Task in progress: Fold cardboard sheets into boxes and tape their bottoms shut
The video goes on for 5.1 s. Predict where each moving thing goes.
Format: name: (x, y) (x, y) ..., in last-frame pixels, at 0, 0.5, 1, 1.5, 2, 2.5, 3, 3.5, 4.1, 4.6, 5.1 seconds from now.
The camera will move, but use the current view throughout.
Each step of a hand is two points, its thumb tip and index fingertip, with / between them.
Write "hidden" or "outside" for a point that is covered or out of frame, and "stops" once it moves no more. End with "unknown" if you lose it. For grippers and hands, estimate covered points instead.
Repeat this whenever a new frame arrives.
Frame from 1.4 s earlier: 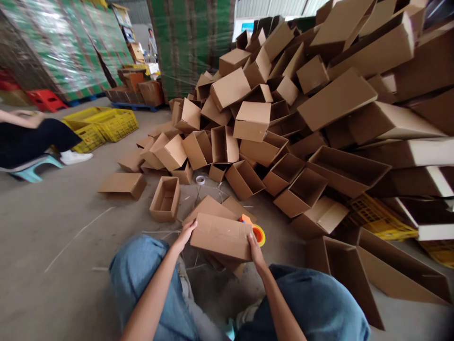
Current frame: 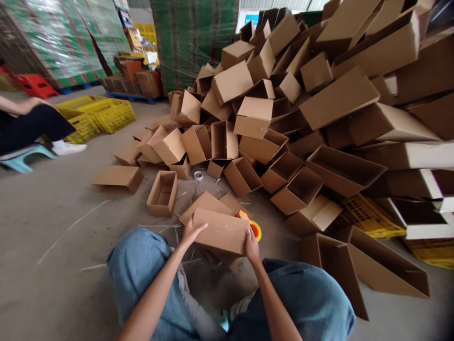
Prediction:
left hand: (206, 224)/(198, 213) (204, 221)/(199, 213) (196, 215)/(198, 215) (194, 217)/(198, 216) (192, 214)/(191, 215) (184, 210)/(187, 216) (185, 210)/(187, 217) (186, 212)/(188, 217) (185, 214)/(186, 217) (203, 216)/(200, 211) (204, 219)/(202, 216)

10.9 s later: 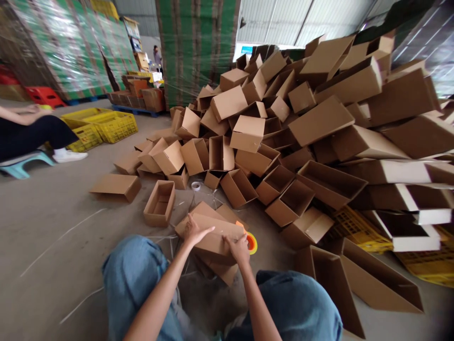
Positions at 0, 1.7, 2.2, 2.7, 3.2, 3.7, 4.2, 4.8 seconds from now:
taped cardboard box: (216, 238) (219, 211) (210, 246) (221, 240) (283, 122) stops
foldable cardboard box blank: (204, 209) (204, 209) (204, 209) (204, 209) (204, 209) (210, 235) stops
left hand: (211, 229)/(191, 216) (174, 206)/(186, 204) (184, 218)/(188, 222) (179, 215)/(186, 221) (191, 223)/(193, 229) (207, 250)/(205, 241) (211, 256)/(214, 253) (210, 261)/(212, 257)
right hand: (226, 235)/(247, 234) (270, 234)/(253, 224) (238, 252)/(236, 262) (262, 246)/(258, 259) (297, 206)/(281, 198) unknown

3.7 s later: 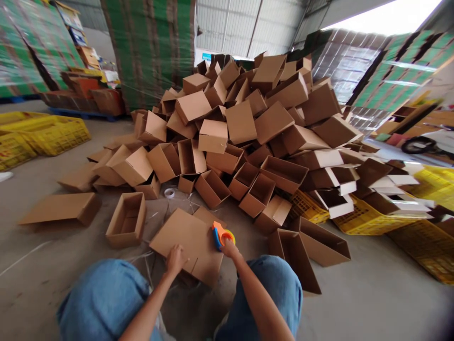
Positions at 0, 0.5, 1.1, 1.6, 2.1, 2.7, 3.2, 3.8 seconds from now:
foldable cardboard box blank: (189, 243) (188, 243) (190, 244) (193, 235) (181, 248) (182, 256) (185, 262) (194, 252)
orange and blue tape dispenser: (224, 238) (224, 237) (226, 236) (241, 238) (234, 238) (222, 239) stops
left hand: (187, 260)/(184, 251) (192, 266)/(195, 261) (192, 271)/(193, 266) (193, 249)/(195, 250) (182, 222)/(173, 231) (181, 237)/(182, 240) unknown

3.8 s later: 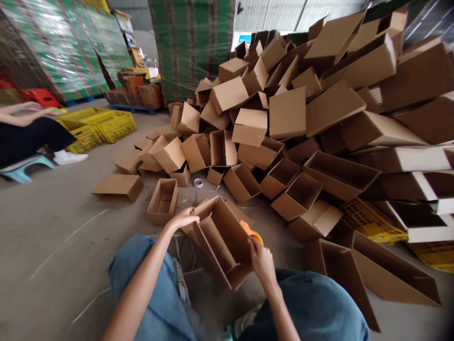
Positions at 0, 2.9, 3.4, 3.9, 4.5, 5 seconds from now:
left hand: (198, 221)/(198, 214) (191, 238)/(197, 224) unknown
right hand: (248, 240)/(245, 238) (252, 244)/(235, 245) (238, 245)/(241, 239) (234, 244)/(242, 244) (238, 246)/(243, 245) (238, 241)/(245, 241)

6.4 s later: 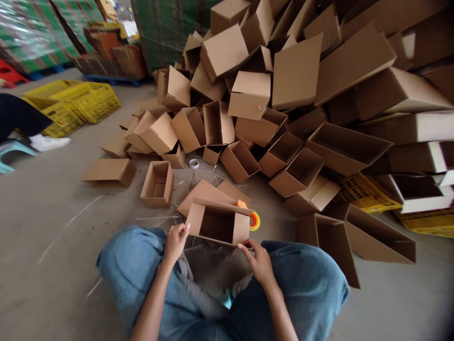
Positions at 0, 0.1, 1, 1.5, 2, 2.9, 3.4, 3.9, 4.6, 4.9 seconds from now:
left hand: (188, 225)/(187, 235) (188, 225)/(186, 235) (189, 215)/(186, 220) (195, 210)/(192, 214) (194, 211)/(191, 214) (188, 208)/(192, 213) (196, 214)/(192, 212) stops
right hand: (240, 244)/(241, 250) (240, 243)/(240, 249) (239, 231)/(241, 234) (236, 223)/(251, 216) (212, 232)/(222, 204) (219, 240)/(217, 219) (221, 229)/(217, 223) (221, 220)/(220, 224) (219, 213)/(216, 214) (220, 216)/(216, 217)

